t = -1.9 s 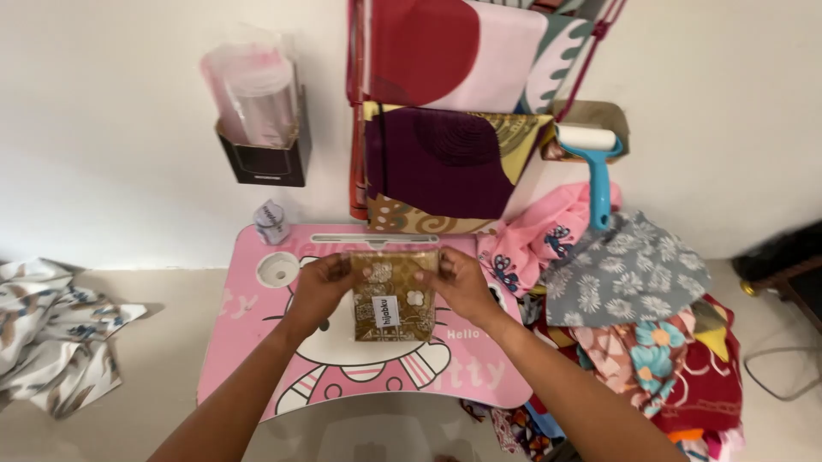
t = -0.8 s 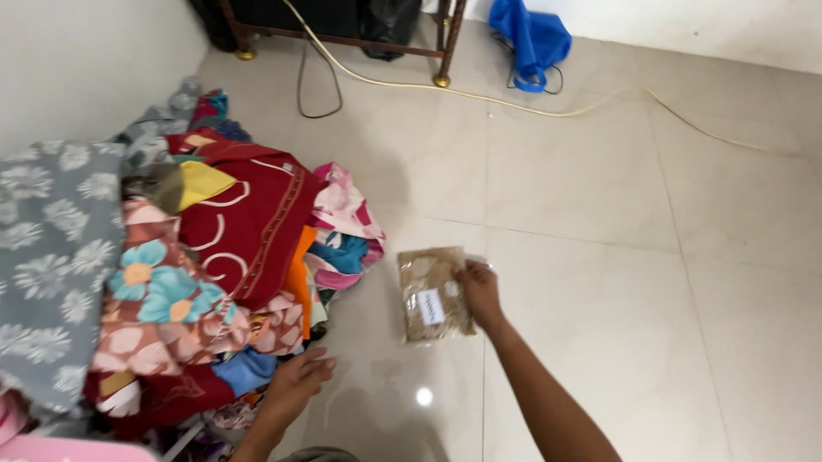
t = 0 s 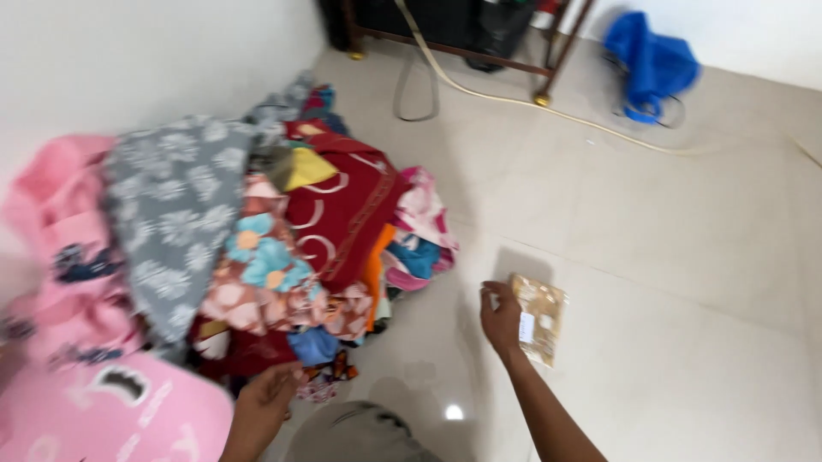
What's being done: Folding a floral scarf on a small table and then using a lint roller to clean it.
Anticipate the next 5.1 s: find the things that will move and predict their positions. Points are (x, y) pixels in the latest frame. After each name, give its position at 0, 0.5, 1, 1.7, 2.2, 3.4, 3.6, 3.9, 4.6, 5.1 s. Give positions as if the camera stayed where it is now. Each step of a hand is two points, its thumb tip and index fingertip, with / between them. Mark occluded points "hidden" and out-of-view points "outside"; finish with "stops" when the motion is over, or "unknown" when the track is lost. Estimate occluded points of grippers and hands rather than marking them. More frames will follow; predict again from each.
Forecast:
pink and maroon scarf with blue flowers: (267, 272) (267, 272) (267, 272) (281, 290) outside outside outside outside outside outside
gray scarf with white flowers: (177, 212) (177, 212) (33, 264) hidden hidden hidden hidden hidden hidden hidden
left hand: (294, 379)/(300, 371) (157, 446)/outside outside outside outside outside outside outside outside outside
right hand: (484, 292)/(486, 286) (259, 294)/(229, 273) (174, 111)/(155, 107) (285, 236)/(284, 233) outside outside outside outside outside outside

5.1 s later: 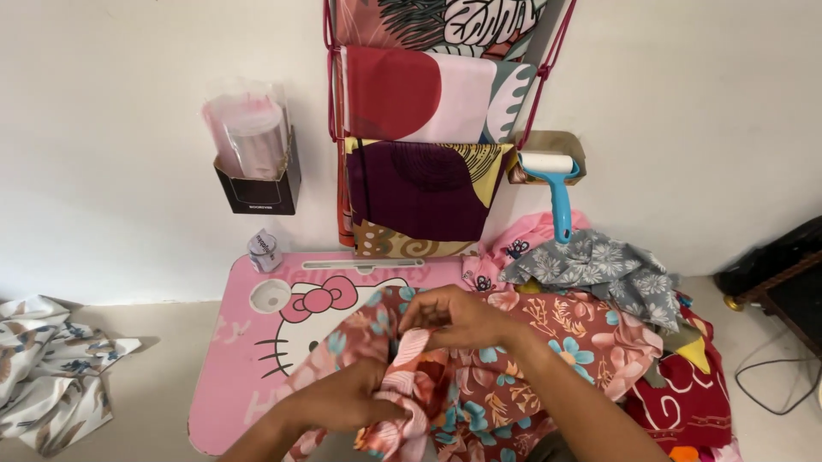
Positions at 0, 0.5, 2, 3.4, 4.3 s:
pink and maroon scarf with blue flowers: (482, 372) (407, 373) (400, 380) (413, 382) (377, 396)
left hand: (393, 417)/(391, 417) (256, 316)/(296, 289) (341, 344)/(329, 341) (363, 364)/(347, 357) (264, 285)/(279, 267)
right hand: (418, 350)/(404, 332) (455, 414)/(444, 410) (448, 269)/(441, 263) (414, 306)/(415, 311) (464, 398)/(450, 392)

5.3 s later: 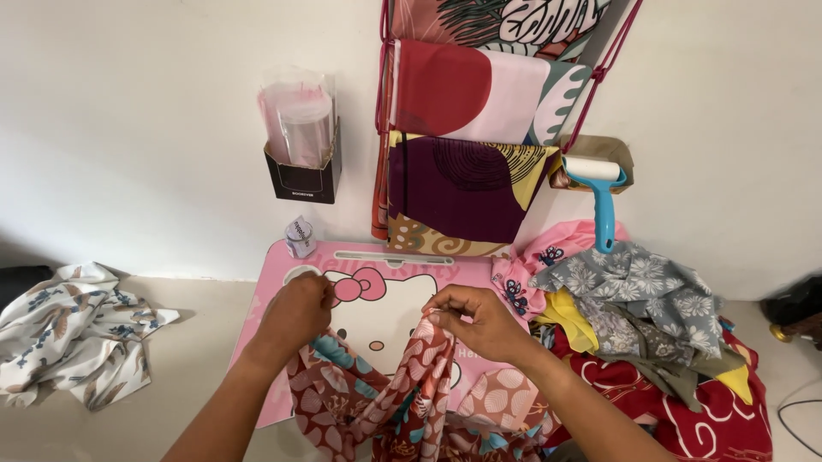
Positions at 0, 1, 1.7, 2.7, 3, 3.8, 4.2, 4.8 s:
pink and maroon scarf with blue flowers: (411, 404) (399, 395) (399, 396) (396, 393) (393, 385) (402, 389) (432, 357) (409, 369)
left hand: (322, 302)/(327, 299) (384, 333)/(378, 316) (381, 307)/(395, 302) (396, 314)/(401, 310) (389, 306)/(402, 306) (398, 333)/(404, 332) (307, 334)/(306, 330) (222, 331)/(233, 315)
right hand: (432, 319)/(424, 315) (414, 331)/(411, 326) (423, 322)/(419, 321) (419, 329)/(417, 320) (424, 329)/(413, 321) (427, 315)/(420, 311) (589, 252)/(593, 243) (588, 258)/(591, 244)

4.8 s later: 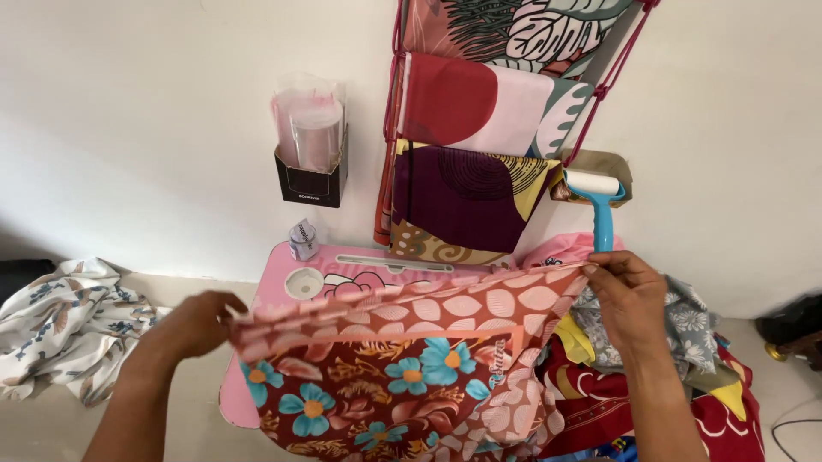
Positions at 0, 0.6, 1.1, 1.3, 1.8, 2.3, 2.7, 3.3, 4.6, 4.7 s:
pink and maroon scarf with blue flowers: (411, 372) (414, 367) (424, 379) (429, 390) (411, 403) (399, 403) (399, 404) (400, 408) (375, 402) (375, 405)
left hand: (228, 328)/(239, 312) (239, 322)/(260, 307) (318, 345)/(319, 307) (417, 343)/(414, 293) (414, 326)/(420, 322) (404, 320)/(407, 312) (405, 323)/(408, 321) (405, 320)/(408, 313) (355, 298)/(354, 286) (360, 301)/(360, 290)
right hand: (591, 271)/(594, 257) (607, 269)/(609, 260) (537, 293)/(538, 280) (474, 320)/(468, 310) (426, 332)/(424, 308) (416, 338)/(427, 329) (417, 343)/(423, 335) (404, 370)/(403, 356) (406, 372)/(386, 350) (389, 382)/(381, 369)

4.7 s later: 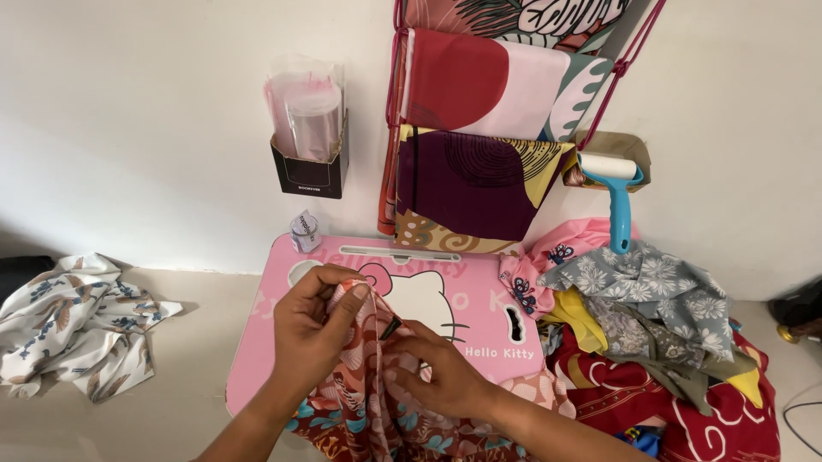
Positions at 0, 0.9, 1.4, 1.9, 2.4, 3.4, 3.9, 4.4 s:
pink and maroon scarf with blue flowers: (379, 400) (391, 416) (378, 390) (377, 395) (375, 392) (387, 385) (384, 384) (413, 409)
left hand: (361, 294)/(360, 283) (394, 319)/(394, 311) (318, 280)/(313, 272) (326, 293)/(325, 286) (306, 281)/(296, 281) (281, 264)/(282, 258) (308, 272)/(306, 261) (421, 356)/(433, 335)
right hand: (393, 375)/(385, 362) (399, 364)/(398, 361) (422, 360)/(407, 357) (416, 403)/(407, 400) (428, 384)/(419, 382) (444, 352)/(438, 347) (444, 342)/(431, 336) (433, 354)/(430, 348)

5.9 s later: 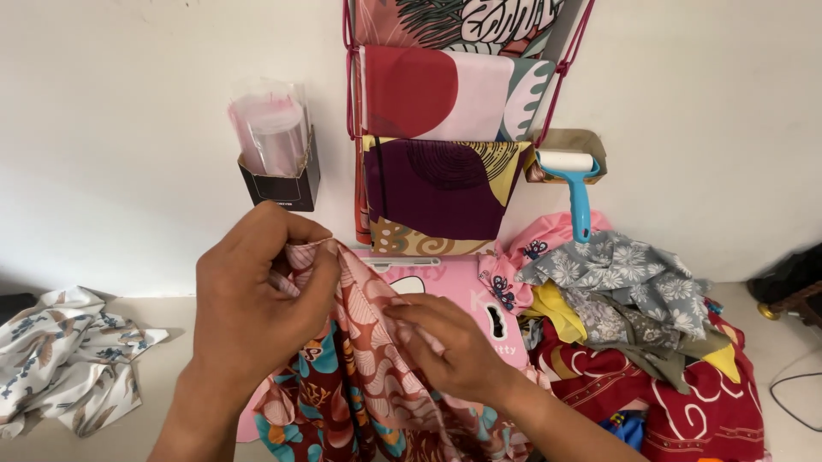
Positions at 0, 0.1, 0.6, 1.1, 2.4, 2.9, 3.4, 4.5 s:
pink and maroon scarf with blue flowers: (366, 372) (362, 380) (342, 390) (340, 382) (400, 418) (394, 399) (366, 404) (368, 409)
left hand: (325, 252)/(321, 247) (321, 256)/(317, 252) (296, 268)/(289, 263) (263, 270)/(258, 267) (392, 355)/(383, 351) (356, 335)/(340, 343) (350, 306)/(338, 322) (357, 315)/(345, 330)
right hand: (402, 333)/(388, 316) (384, 361)/(381, 334) (379, 376)/(379, 375) (415, 355)/(401, 352) (419, 352)/(427, 349) (439, 320)/(438, 315) (394, 368)/(395, 356) (403, 364)/(383, 353)

